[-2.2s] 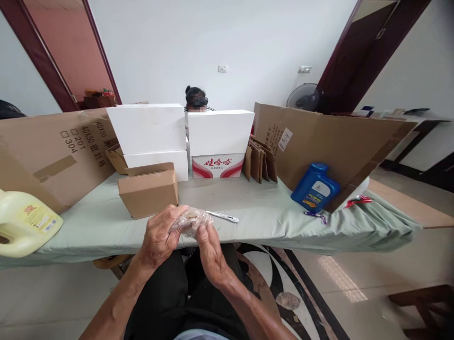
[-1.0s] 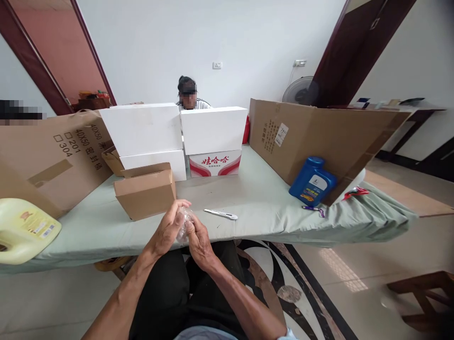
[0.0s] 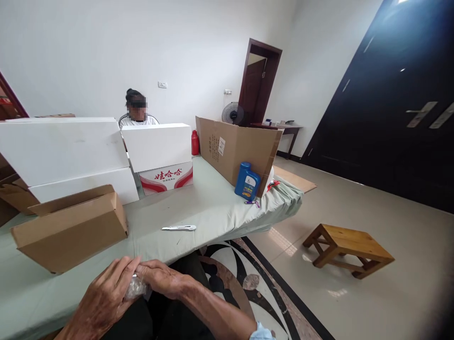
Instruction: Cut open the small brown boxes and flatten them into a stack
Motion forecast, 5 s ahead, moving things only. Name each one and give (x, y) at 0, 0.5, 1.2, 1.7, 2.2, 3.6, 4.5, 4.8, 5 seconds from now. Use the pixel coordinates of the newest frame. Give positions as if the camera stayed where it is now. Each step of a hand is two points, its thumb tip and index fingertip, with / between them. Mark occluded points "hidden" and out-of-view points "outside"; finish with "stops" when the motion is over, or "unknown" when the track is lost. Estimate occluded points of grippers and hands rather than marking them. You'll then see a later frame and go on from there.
crumpled wad of clear tape: (136, 285) (123, 279) (125, 271) (136, 260) (135, 252) (132, 269) (121, 268) (119, 273) (121, 275)
left hand: (130, 277)/(141, 257) (137, 284)/(134, 258) (117, 247)/(123, 257) (138, 233)/(135, 243) (125, 223)/(135, 236) (107, 227)/(125, 245) (88, 237)/(102, 262) (75, 245)/(98, 272) (94, 246)/(112, 272)
right hand: (132, 266)/(135, 281) (131, 264)/(126, 262) (121, 263)/(124, 264) (141, 240)/(147, 263) (134, 244)/(139, 261) (122, 274)/(126, 271) (125, 270)/(129, 252) (141, 246)/(125, 259) (134, 250)/(131, 273)

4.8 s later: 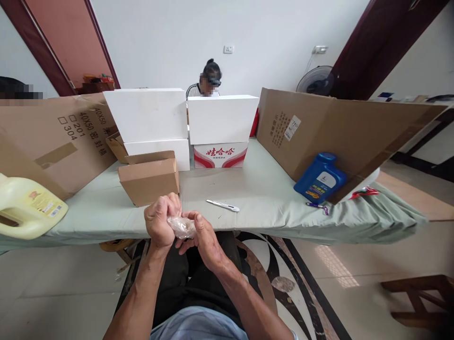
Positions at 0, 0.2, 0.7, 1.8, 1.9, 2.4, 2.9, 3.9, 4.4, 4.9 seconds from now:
crumpled wad of clear tape: (182, 227) (184, 229) (187, 222) (182, 222) (181, 220) (182, 220) (185, 220) (206, 168) (205, 172) (205, 172)
small brown cardboard box: (150, 179) (150, 179) (150, 179) (150, 179) (150, 179) (150, 179) (150, 179) (150, 179) (155, 182) (162, 207)
left hand: (160, 193)/(169, 219) (172, 199)/(177, 223) (177, 192)/(177, 217) (163, 175)/(170, 205) (161, 176)/(172, 204) (171, 188)/(174, 209) (178, 190)/(178, 210) (129, 187)/(115, 182) (138, 187)/(133, 185) (142, 227)/(150, 209)
right hand: (200, 212)/(183, 218) (194, 213)/(187, 230) (187, 227)/(186, 212) (176, 238)/(182, 211) (178, 235)/(181, 212) (183, 228)/(183, 228) (185, 227)/(184, 224) (206, 172)/(209, 165) (183, 181)/(182, 171) (189, 203)/(184, 191)

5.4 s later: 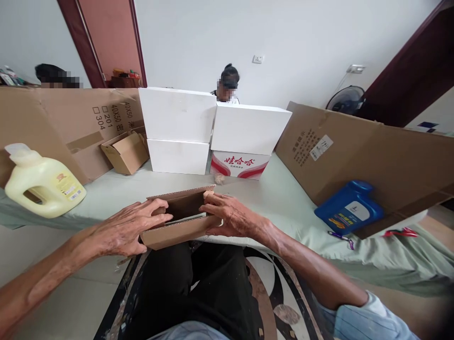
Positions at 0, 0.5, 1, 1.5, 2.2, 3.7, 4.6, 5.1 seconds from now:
small brown cardboard box: (181, 219) (188, 214) (184, 213) (202, 206) (259, 203) (275, 165) (280, 161) (283, 161)
left hand: (143, 241)/(171, 220) (158, 212)/(147, 201) (165, 195)/(147, 181) (175, 190)/(155, 164) (174, 189)/(166, 180) (178, 219)/(175, 218) stops
right hand: (204, 230)/(199, 213) (219, 213)/(224, 192) (221, 232)/(223, 237) (246, 233)/(239, 236) (281, 240)/(279, 252) (274, 176)/(271, 177) (274, 178)/(276, 176) (274, 181)/(279, 178)

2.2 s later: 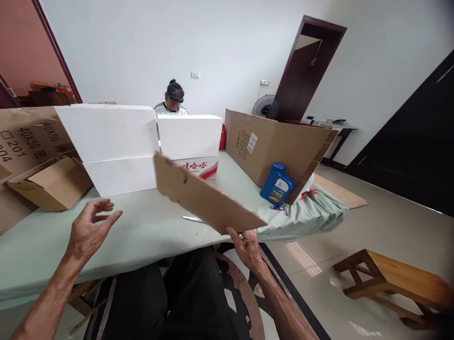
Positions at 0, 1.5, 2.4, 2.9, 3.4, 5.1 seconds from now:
small brown cardboard box: (204, 199) (222, 162) (225, 158) (227, 158) (222, 160) (222, 160)
left hand: (120, 209)/(109, 202) (138, 240)/(135, 241) (138, 240)/(136, 241) (137, 239)/(135, 241) (136, 236)/(137, 239) (127, 281)/(124, 275)
right hand: (229, 226)/(231, 237) (225, 172)/(223, 173) (225, 173)/(226, 171) (225, 176)/(229, 173) (202, 202)/(205, 204) (197, 215)/(197, 217)

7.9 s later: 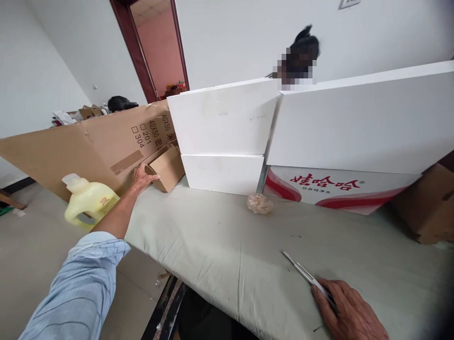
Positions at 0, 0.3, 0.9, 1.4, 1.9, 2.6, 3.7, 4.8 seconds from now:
small brown cardboard box: (166, 168) (162, 172) (186, 247) (213, 295) (224, 311) (223, 266) (215, 279) (212, 281)
white utility knife: (306, 275) (306, 275) (306, 275) (306, 275) (306, 275) hidden (237, 307) (215, 307)
left hand: (159, 177)/(150, 168) (158, 188)/(149, 183) (159, 278)/(145, 269) (163, 314)/(152, 284) unknown
right hand: (313, 288)/(314, 285) (314, 287)/(315, 287) (334, 277)/(334, 276) (263, 318)/(256, 261) outside/(264, 268) (248, 246)/(246, 234) (249, 309)/(246, 300) (223, 309)/(230, 303)

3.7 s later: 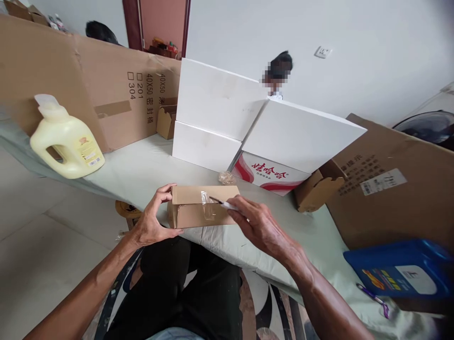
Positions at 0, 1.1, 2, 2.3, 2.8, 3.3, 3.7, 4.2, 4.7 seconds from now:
small brown cardboard box: (203, 207) (201, 207) (201, 207) (205, 205) (210, 205) (220, 211) (222, 206) (206, 206) (212, 208)
white utility knife: (228, 205) (212, 207) (212, 203) (224, 200) (240, 201) (247, 203) (276, 201) (251, 226) (280, 241)
left hand: (182, 227)/(174, 199) (181, 229)/(174, 202) (181, 226)/(175, 201) (181, 225)/(176, 200) (181, 222)/(176, 199) (211, 245)/(206, 200) (201, 231)/(209, 201) (172, 215)/(192, 195) (196, 214)/(207, 199)
right hand: (231, 208)/(227, 210) (217, 210)/(216, 214) (215, 201)/(226, 209) (230, 198)/(241, 208) (246, 199)/(254, 207) (253, 204)/(254, 209) (276, 208)/(270, 206) (253, 220)/(251, 214) (233, 208)/(233, 200)

